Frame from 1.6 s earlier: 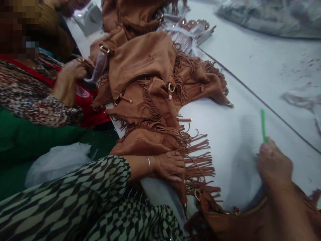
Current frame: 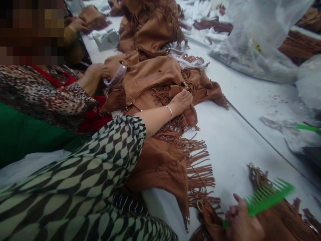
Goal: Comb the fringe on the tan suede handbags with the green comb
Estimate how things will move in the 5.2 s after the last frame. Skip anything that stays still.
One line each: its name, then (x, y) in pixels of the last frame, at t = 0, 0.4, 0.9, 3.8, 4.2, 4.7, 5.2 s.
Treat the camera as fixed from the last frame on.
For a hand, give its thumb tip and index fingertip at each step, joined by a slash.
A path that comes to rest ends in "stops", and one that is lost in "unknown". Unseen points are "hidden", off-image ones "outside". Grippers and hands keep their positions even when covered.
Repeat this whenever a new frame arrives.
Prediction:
green wide-tooth comb: (266, 199) (179, 179) (168, 192) (309, 197) (283, 186) (213, 161) (267, 140)
tan suede fringed handbag: (161, 167) (161, 167) (153, 173) (223, 204) (207, 197) (196, 179) (197, 177)
left hand: (188, 102)/(190, 99) (153, 137)/(158, 128) (125, 169)/(124, 163) (197, 154)/(194, 147) (217, 175)/(223, 163) (200, 176)/(207, 169) (200, 175)/(206, 168)
right hand: (237, 198)/(233, 195) (182, 197)/(188, 194) (187, 224)/(182, 218) (269, 195)/(254, 201) (273, 199)/(289, 196) (221, 177)/(223, 169) (269, 149)/(261, 153)

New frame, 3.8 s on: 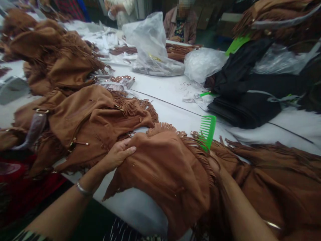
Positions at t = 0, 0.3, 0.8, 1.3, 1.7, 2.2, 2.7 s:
green wide-tooth comb: (208, 133) (202, 134) (169, 145) (188, 111) (168, 152) (176, 136) hidden
tan suede fringed handbag: (166, 173) (156, 176) (156, 169) (155, 166) (154, 169) (155, 167) (154, 166)
left hand: (138, 151)/(139, 146) (164, 155)/(165, 144) (165, 163)/(167, 154) stops
right hand: (196, 145)/(194, 154) (201, 146)/(208, 137) (178, 153)/(178, 146) (191, 116)/(192, 121) (176, 160)/(174, 153) (182, 143)/(183, 139) unknown

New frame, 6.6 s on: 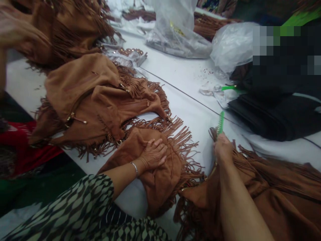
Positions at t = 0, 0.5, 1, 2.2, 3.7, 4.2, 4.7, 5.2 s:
green wide-tooth comb: (186, 137) (182, 132) hidden (154, 154) (174, 133) (169, 134) (175, 140) (176, 119)
tan suede fringed handbag: (151, 166) (151, 165) (154, 165) (128, 186) (132, 181) stops
left hand: (166, 156)/(167, 148) (165, 157)/(167, 147) (166, 157)/(167, 149) (154, 178)/(155, 166) (152, 168)/(156, 158) (154, 162)/(156, 150) (156, 141)/(154, 145) (152, 136)/(151, 134)

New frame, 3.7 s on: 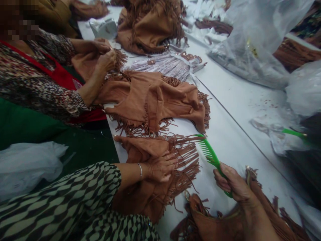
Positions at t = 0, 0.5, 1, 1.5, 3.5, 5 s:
green wide-tooth comb: (210, 154) (199, 152) (203, 160) (219, 143) (192, 159) outside
tan suede fringed handbag: (148, 175) (151, 175) (151, 177) (149, 176) (146, 172) (198, 202)
left hand: (170, 175)/(178, 167) (178, 171)/(184, 161) (187, 152)/(182, 154) (184, 146)/(182, 143) (164, 172)/(163, 168) (191, 173)/(185, 166)
right hand: (218, 164)/(214, 169) (200, 162)/(209, 156) (211, 175)/(214, 164) (222, 161)/(222, 152) (186, 174)/(186, 179) outside/(203, 231)

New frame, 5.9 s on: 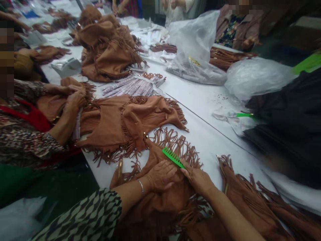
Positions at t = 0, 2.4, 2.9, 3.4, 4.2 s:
green wide-tooth comb: (173, 158) (166, 134) (164, 137) (162, 140) (195, 138)
tan suede fringed handbag: (158, 194) (161, 188) stops
right hand: (183, 168)/(181, 158) (173, 141)/(174, 135) unknown

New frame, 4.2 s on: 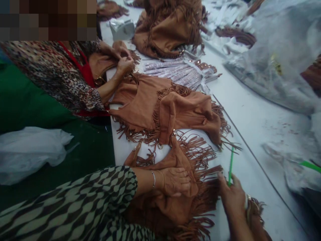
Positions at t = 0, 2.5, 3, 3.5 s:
green wide-tooth comb: (231, 166) hidden hidden (221, 164)
tan suede fringed handbag: (168, 194) hidden hidden (151, 184)

